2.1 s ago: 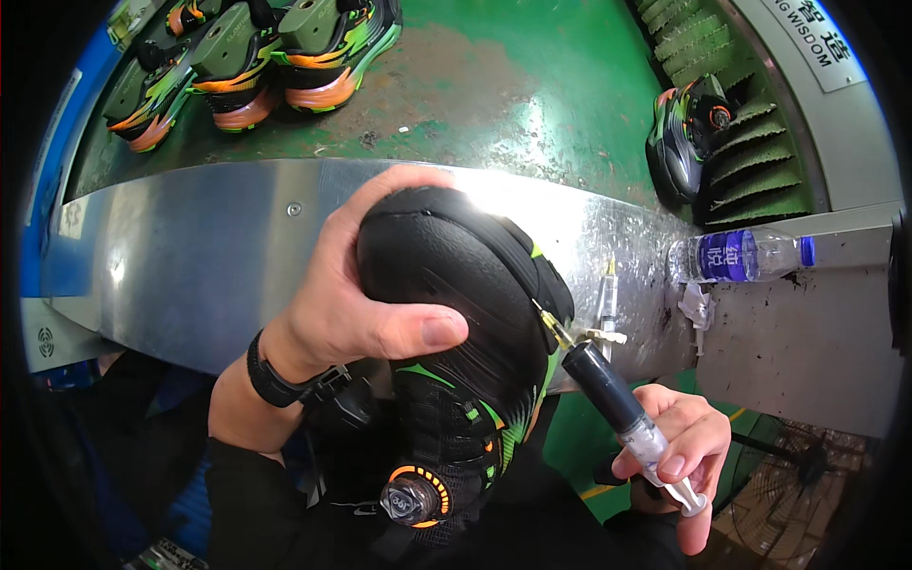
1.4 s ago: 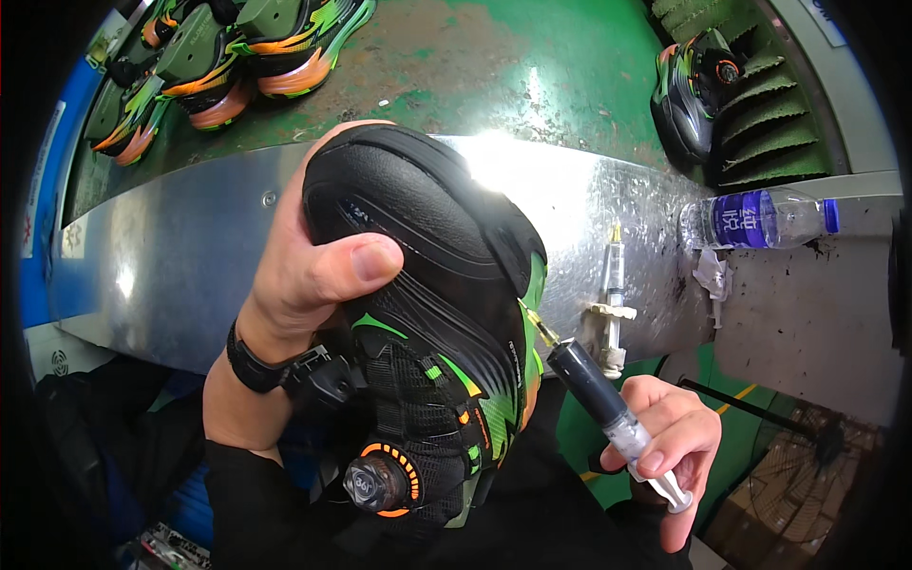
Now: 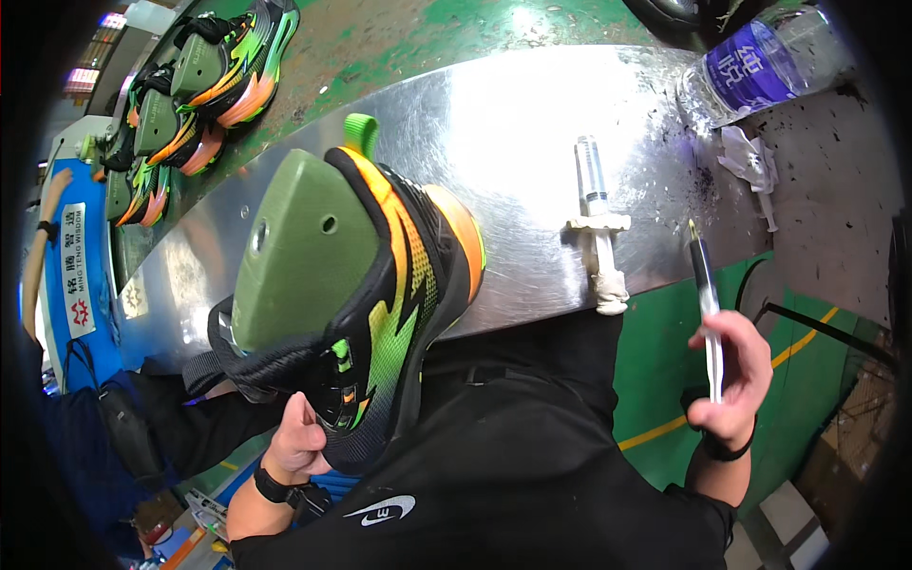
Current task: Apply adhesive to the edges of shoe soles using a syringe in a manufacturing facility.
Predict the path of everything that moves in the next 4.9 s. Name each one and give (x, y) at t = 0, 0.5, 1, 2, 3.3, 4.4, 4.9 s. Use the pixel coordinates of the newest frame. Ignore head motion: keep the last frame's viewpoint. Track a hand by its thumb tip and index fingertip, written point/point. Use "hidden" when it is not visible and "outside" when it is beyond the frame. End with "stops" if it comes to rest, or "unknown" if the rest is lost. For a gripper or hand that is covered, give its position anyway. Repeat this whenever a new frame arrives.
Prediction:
black, green and orange sneaker on a last: (356, 292) (367, 301) (363, 304) (379, 309) (441, 330) (449, 299) (349, 263)
syringe with black adhesive: (707, 299) (534, 359) (504, 347) (480, 459) (626, 547) (608, 486) (701, 210)
left hand: (322, 435)/(356, 370) (321, 449)/(363, 406) (330, 466)/(369, 417) (415, 467)/(439, 444) (502, 427)/(572, 390) (511, 355)/(615, 335) (268, 414)/(293, 344)
right hand: (684, 426)/(711, 317) (613, 561)/(578, 446) (577, 542)/(544, 441) outside/(527, 530) outside (572, 523)/(583, 514) (684, 315)/(696, 250)

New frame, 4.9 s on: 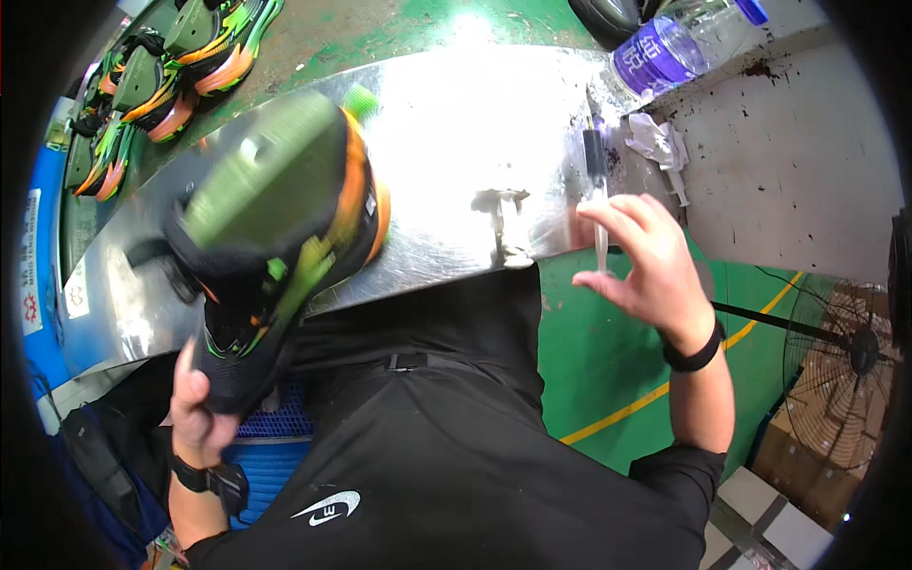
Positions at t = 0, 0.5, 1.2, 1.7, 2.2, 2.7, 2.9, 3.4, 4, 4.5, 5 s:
black, green and orange sneaker on a last: (278, 235) (279, 236) (282, 232) (258, 217) (238, 213) (241, 208) (233, 215) (262, 232) (243, 266) (221, 272) (213, 276)
syringe with black adhesive: (597, 178) (592, 152) stops
clear syringe with taped plunger: (503, 211) (503, 211) (532, 249) (469, 244) (387, 236) (386, 235) (395, 253) (445, 325) (455, 396) (455, 413) (448, 415)
left hand: (198, 377)/(224, 316) (160, 143)/(199, 111) (180, 132)/(222, 105) (182, 146)/(225, 112) (175, 176)/(218, 129) (178, 176)/(216, 123) (167, 176)/(210, 121) (151, 170)/(192, 133) (104, 284)/(129, 183) (111, 379)/(114, 168) (131, 410)/(116, 167)
right hand: (590, 278)/(593, 213) (511, 295)/(505, 175) (543, 391)/(544, 238) (660, 447)/(493, 246) (627, 365)/(374, 223) (609, 392)/(372, 218) (605, 426)/(383, 249) (622, 489)/(443, 340) (561, 568)/(459, 407) outside/(454, 430) outside/(455, 436)

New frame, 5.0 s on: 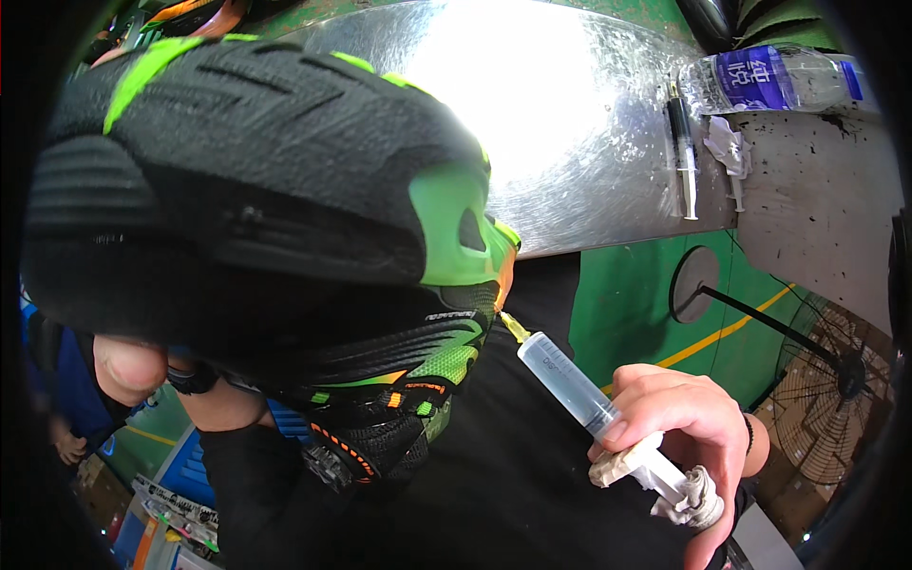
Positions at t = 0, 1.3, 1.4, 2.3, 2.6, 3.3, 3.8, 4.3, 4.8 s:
black, green and orange sneaker on a last: (292, 249) (328, 212) (332, 207) (343, 229) (317, 239) (274, 240) (293, 230) (317, 213) outside
clear syringe with taped plunger: (596, 416) (581, 369) (580, 366) (577, 325) (562, 309) (535, 287) (527, 291) (580, 267) (611, 187)
left hand: (164, 471)/(119, 61) (94, 174)/(141, 85) (101, 166)/(146, 82) (162, 141)/(207, 105) (140, 210)/(178, 172) (187, 362)/(214, 320) (232, 384)/(251, 322) (258, 376)/(273, 293) outside

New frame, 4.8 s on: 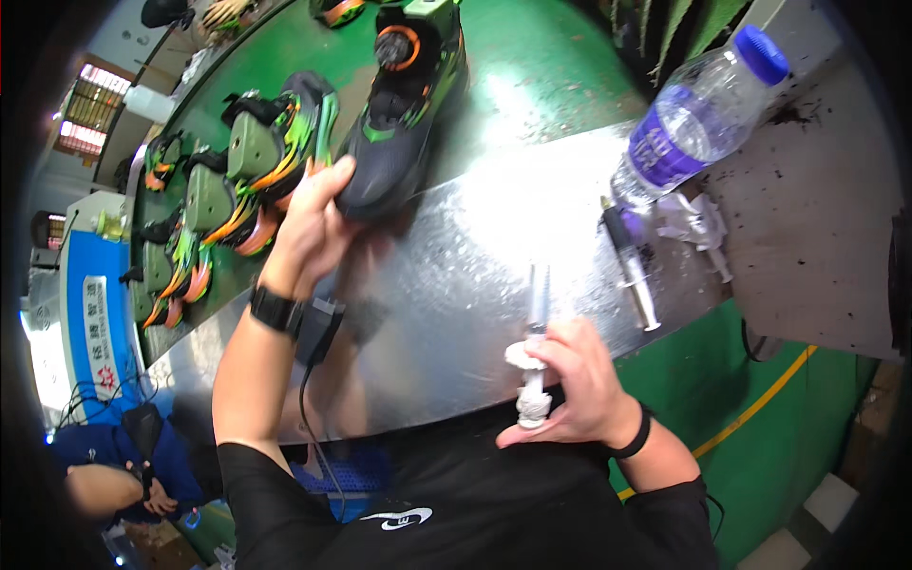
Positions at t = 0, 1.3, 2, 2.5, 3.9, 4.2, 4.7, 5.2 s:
black, green and orange sneaker on a last: (403, 107) (491, 62) (491, 62) (491, 62) (491, 62) (491, 62) (491, 62) hidden
clear syringe with taped plunger: (534, 342) (541, 340) (552, 385) (555, 403) (418, 423) (438, 433) (488, 470) (496, 503)
black, green and orange sneaker on a last: (285, 140) (315, 245) (420, 278) (421, 312) (413, 345) (401, 348) (386, 363) (341, 370)
left hand: (349, 159)/(381, 158) (246, 338)/(283, 379) (278, 249)/(298, 252) (239, 299)/(254, 244) (233, 340)/(253, 276) (226, 333)/(256, 272) (207, 332)/(229, 296) (194, 359)/(195, 330)
right hand: (505, 435)/(532, 346) (502, 418)/(539, 319) (549, 457)/(546, 373) (561, 520)/(557, 396) outside/(394, 450) outside/(418, 455) outside/(481, 490) outside/(488, 519)

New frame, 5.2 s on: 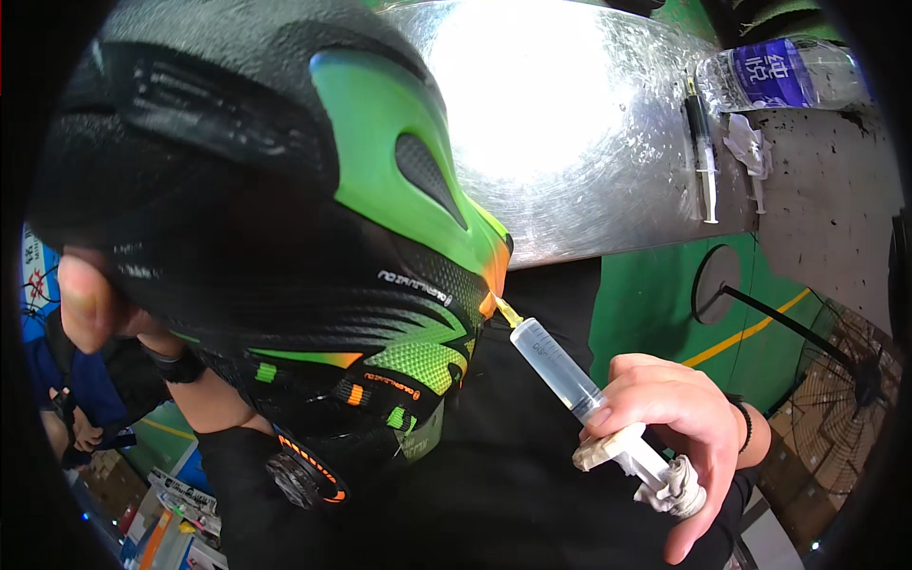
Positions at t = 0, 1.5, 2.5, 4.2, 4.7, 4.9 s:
clear syringe with taped plunger: (587, 403) (578, 391) (574, 321) (522, 295) (608, 226) (602, 201)
black, green and orange sneaker on a last: (292, 228) (305, 230) (312, 255) (273, 251) (285, 262) (294, 230)
left hand: (101, 178)/(116, 128) (99, 170)/(132, 102) (166, 163)/(210, 136) (233, 382)/(247, 334) (146, 300)/(147, 240) (67, 195)/(99, 103)
right hand: (656, 562)/(602, 427) (651, 545)/(597, 430) (666, 475)/(593, 361) (574, 463)/(520, 319) (570, 335)/(601, 221) (598, 305)/(645, 188)

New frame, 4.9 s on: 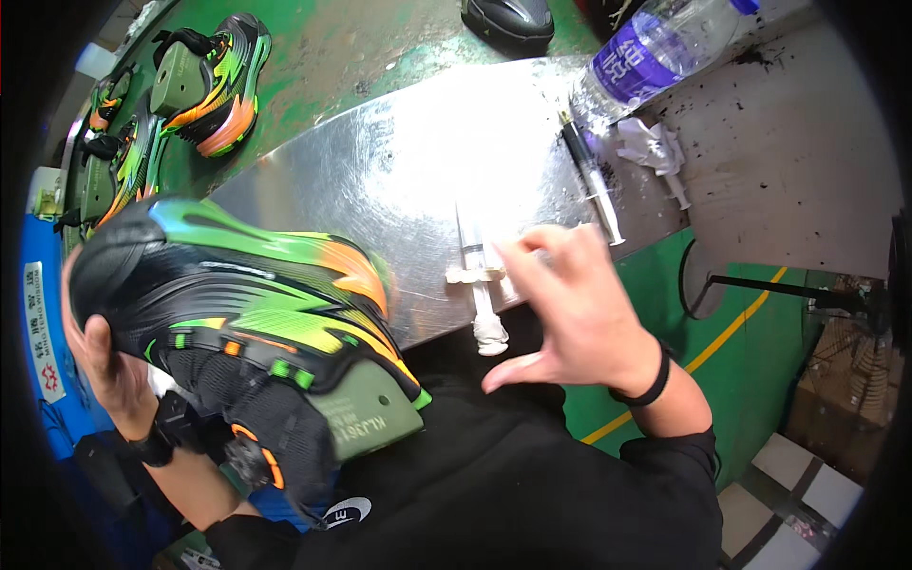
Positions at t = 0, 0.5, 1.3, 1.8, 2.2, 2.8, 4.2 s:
syringe with black adhesive: (589, 174) (595, 178) (635, 282) (653, 310) (550, 321) (261, 387) (202, 368)
black, green and orange sneaker on a last: (256, 335) (260, 278) (262, 305) (251, 309) (240, 295) (207, 316) (180, 345)
left hand: (93, 323)/(96, 248) (118, 259)/(125, 170) (138, 295)/(151, 213) (269, 114)/(340, 98) (156, 224)/(205, 153) (164, 289)/(176, 182) (149, 358)/(174, 213)
right hand: (506, 356)/(510, 246) (620, 256)/(599, 197) (628, 345)/(622, 276) (661, 418)/(627, 301) (685, 521)/(621, 368) unknown

